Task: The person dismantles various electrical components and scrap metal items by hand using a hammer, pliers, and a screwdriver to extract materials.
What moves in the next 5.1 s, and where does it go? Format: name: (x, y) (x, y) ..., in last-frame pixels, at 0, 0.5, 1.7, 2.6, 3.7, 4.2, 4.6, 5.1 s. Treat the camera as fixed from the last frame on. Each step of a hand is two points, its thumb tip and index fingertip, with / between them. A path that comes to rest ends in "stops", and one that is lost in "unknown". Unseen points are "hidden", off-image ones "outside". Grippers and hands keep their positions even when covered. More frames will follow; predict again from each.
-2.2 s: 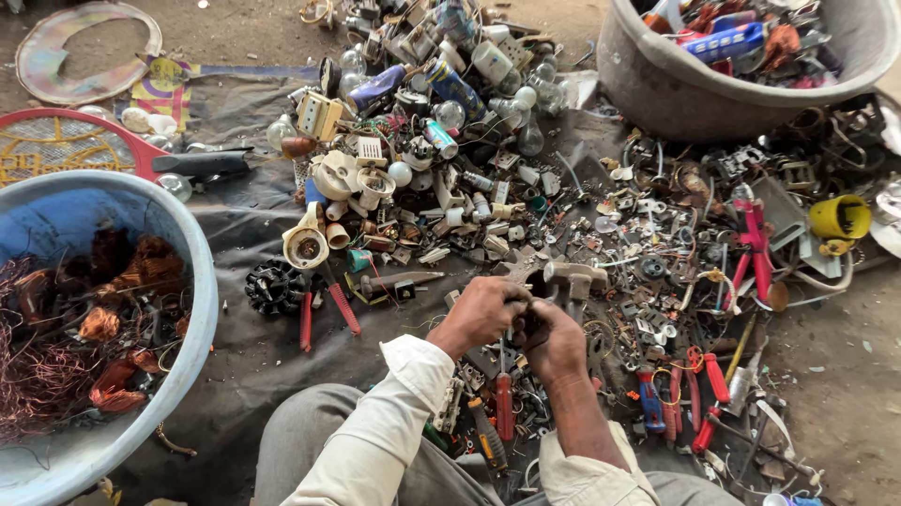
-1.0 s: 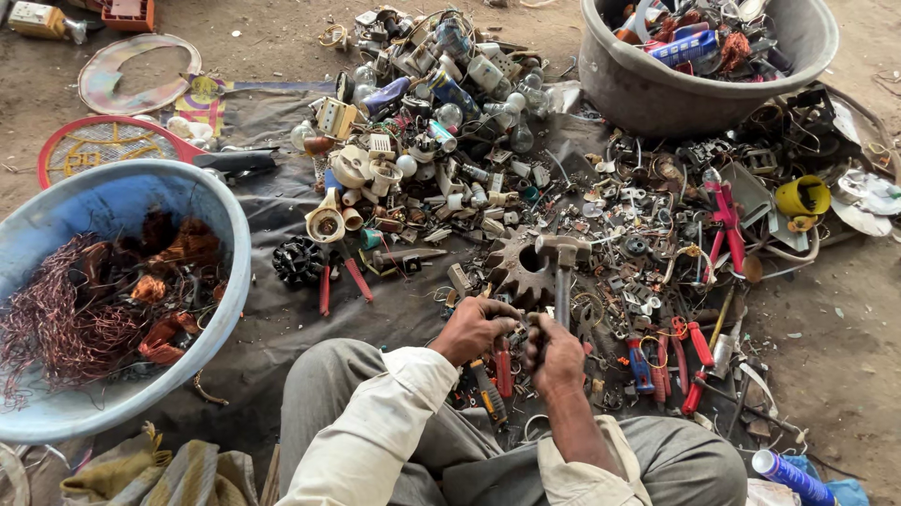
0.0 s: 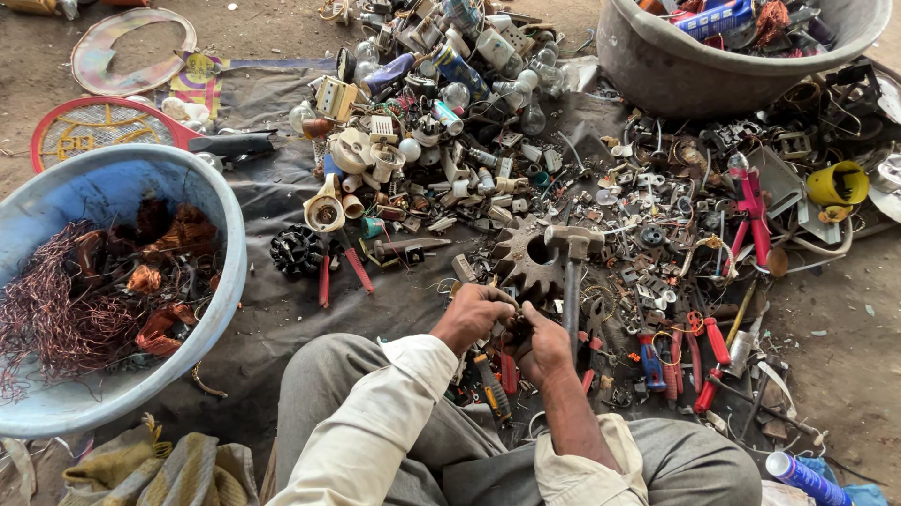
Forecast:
small wire-wound electrical component: (517, 311) (506, 310) (513, 275) (491, 274) (514, 295) (526, 305) (535, 308) (535, 314)
left hand: (510, 310)/(516, 309) (491, 289)/(497, 286) (497, 301)/(512, 278) (500, 272)/(504, 279) (523, 306)/(521, 305) (528, 301)/(527, 307) (535, 316)/(533, 311) (535, 320)/(529, 321)
right hand: (531, 301)/(515, 307) (535, 302)/(515, 309) (520, 280)/(520, 265) (603, 327)/(604, 324) (542, 356)/(544, 354) (534, 317)/(532, 309) (537, 320)/(534, 321) (536, 330)/(532, 329)

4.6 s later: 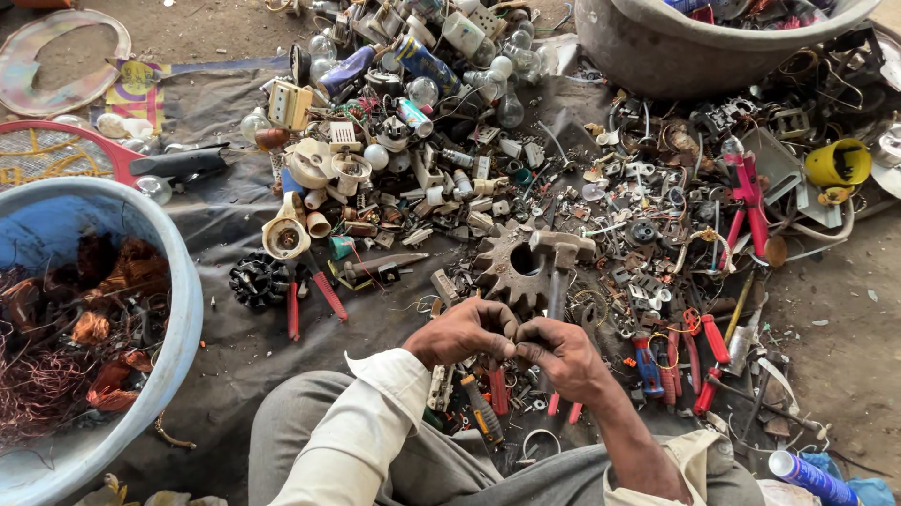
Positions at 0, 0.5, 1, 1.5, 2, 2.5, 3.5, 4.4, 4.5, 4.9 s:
small wire-wound electrical component: (514, 336) (514, 342) (513, 330) (511, 323) (509, 313) (554, 297) hidden hidden hidden hidden
left hand: (513, 347)/(512, 339) (514, 352)/(508, 351) (506, 327)/(511, 319) (505, 315)/(509, 325) (502, 310)/(512, 309) (312, 289)/(309, 276) (443, 264)/(438, 251) (440, 219)/(439, 219) (440, 216)/(438, 217) (431, 226)/(434, 220)
right hand: (516, 348)/(514, 348) (516, 360)/(513, 356) (519, 333)/(524, 326) (518, 323)/(520, 320) (514, 328)/(515, 313) (545, 304)/(547, 290) (523, 320)/(524, 305) (488, 344)/(490, 330) stops

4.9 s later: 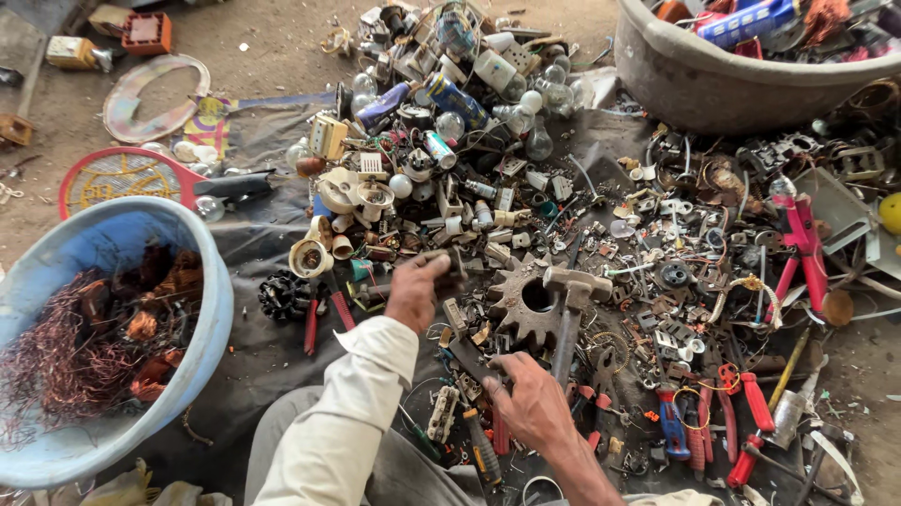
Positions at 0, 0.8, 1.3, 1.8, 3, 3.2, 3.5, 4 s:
metal hammer: (570, 320) (570, 320) (570, 320) (570, 320) (570, 319) (570, 315) (570, 320) (511, 318)
red-handled screwdriver: (500, 424) (500, 424) (500, 424) (500, 424) (407, 341) (397, 349) (405, 350) (405, 350)
flat dark rectangular block: (473, 361) (473, 361) (473, 361) (473, 361) (473, 361) (476, 359) (481, 356) (370, 307)
left hand: (444, 257)/(448, 252) (433, 300)/(426, 279) (483, 354)/(477, 299) (445, 397)/(439, 385) (409, 338)/(400, 340) (448, 345)/(448, 343) (474, 362)/(483, 356) (391, 302)/(369, 289)
right hand: (488, 378)/(495, 366) (533, 343)/(541, 336) (513, 347)/(504, 345) (660, 334)/(666, 334) (551, 344)/(578, 339) (551, 344)/(577, 339) (552, 345)/(578, 342) (498, 356)/(511, 354)

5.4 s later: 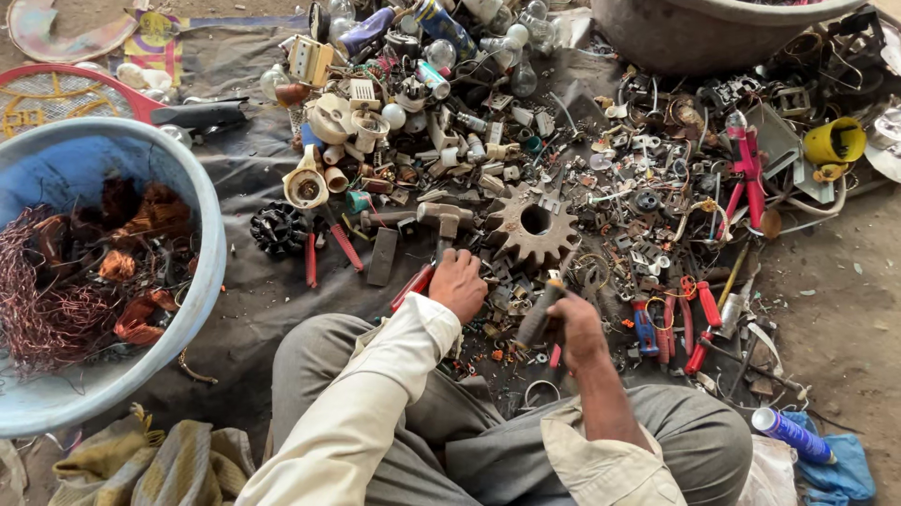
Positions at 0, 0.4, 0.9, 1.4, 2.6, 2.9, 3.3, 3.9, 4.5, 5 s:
red-handled combination pliers: (570, 316) (570, 316) (583, 316) (575, 306) (426, 222) (429, 218) (429, 222) (432, 220) (437, 225) (439, 223)
black and yellow screwdriver: (541, 312) (533, 291) (488, 321) (475, 337) (419, 279) (419, 279) (419, 279) (419, 279) (419, 279) (435, 294)
left hand: (474, 290)/(469, 290) (499, 274)/(503, 273) (505, 291)/(517, 287) (520, 308)/(530, 301) (437, 205)/(435, 219) (441, 204)/(437, 218) (439, 207)/(436, 221) (441, 204)/(438, 220) (449, 212)/(443, 225) (454, 209)/(448, 220)
right hand: (553, 308)/(540, 302) (521, 299)/(527, 288) (573, 306)/(600, 299) (569, 307)/(582, 302) (641, 248)/(616, 241) (515, 317)/(501, 298) (522, 321)/(507, 297) (539, 360)/(514, 352) (546, 384)/(543, 378) (591, 288)/(576, 271)

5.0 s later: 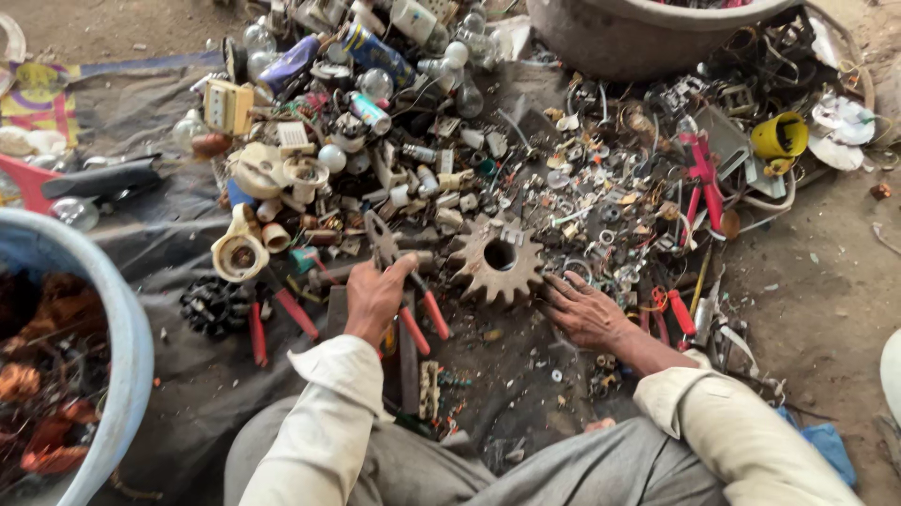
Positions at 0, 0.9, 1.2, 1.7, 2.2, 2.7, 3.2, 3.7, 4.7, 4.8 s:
metal hammer: (408, 302) (408, 302) (408, 302) (408, 302) (408, 302) (408, 302) (424, 317) (419, 318) (398, 339) (398, 339)
red-handled combination pliers: (400, 275) (484, 330) (529, 351) (602, 357) stops
red-handled screwdriver: (381, 348) (381, 348) (381, 348) (381, 348) (405, 350) (365, 374) stops
black and yellow screwdriver: (403, 354) (439, 379) (467, 336) (505, 378) (563, 356) (589, 365) (571, 369) stops
small brass fitting with wire: hidden hidden hidden hidden hidden hidden hidden (322, 225) (442, 323) (436, 317)
left hand: (414, 257)/(408, 268) (493, 321)/(493, 330) (499, 339)/(491, 337) (486, 323)/(495, 327) (390, 318)/(380, 314) (415, 324)/(390, 313) (415, 291)/(399, 297) (334, 225)/(326, 224) (437, 319)/(441, 311) (430, 309)/(435, 306)
right hand: (564, 314)/(547, 298) (536, 347)/(527, 314) (532, 354)/(528, 345) (507, 367)/(513, 340) (558, 362)/(560, 354) (540, 341)/(554, 312) (432, 358)/(434, 363) (416, 370)/(432, 372) (447, 319)/(440, 307) (443, 327)/(434, 315)

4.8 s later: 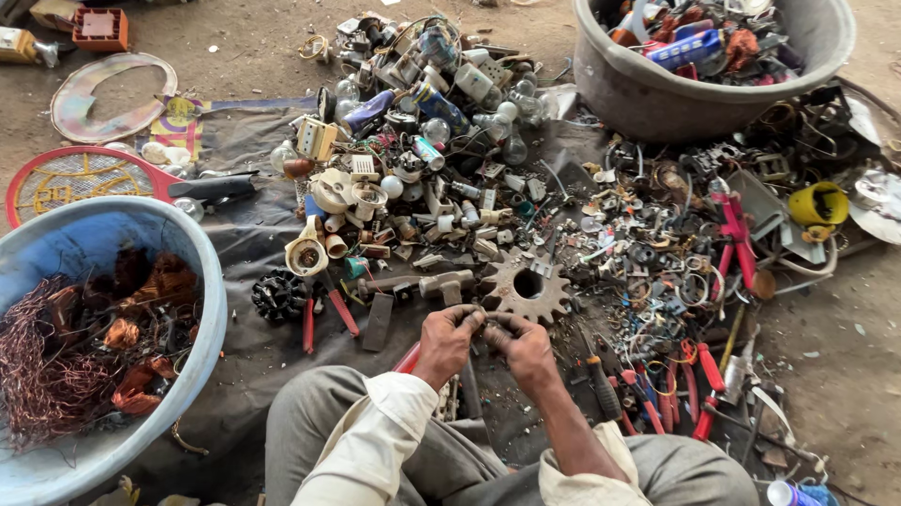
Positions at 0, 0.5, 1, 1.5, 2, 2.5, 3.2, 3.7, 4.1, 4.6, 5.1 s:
small brass fitting with wire: (484, 322) (470, 351) (458, 366) (484, 346) (508, 362) (510, 320) hidden hidden hidden hidden hidden
left hand: (480, 313)/(484, 313) (418, 263)/(432, 276) (383, 261)/(398, 264) (409, 262)/(424, 267) (441, 302)/(449, 307) (486, 320)/(497, 324) (365, 250)/(363, 244) (384, 250)/(385, 246) (400, 249)/(406, 254) (420, 251)/(422, 253) (448, 255)/(457, 252)
right hand: (490, 331)/(484, 321) (459, 355)/(465, 361) (451, 374)/(451, 374) (522, 334)/(480, 332) (510, 360)/(503, 356) (526, 322)/(518, 304) (656, 340)/(657, 332) (599, 263)/(591, 266) (475, 214)/(482, 208) (471, 197)/(479, 198) (498, 243)/(495, 240)

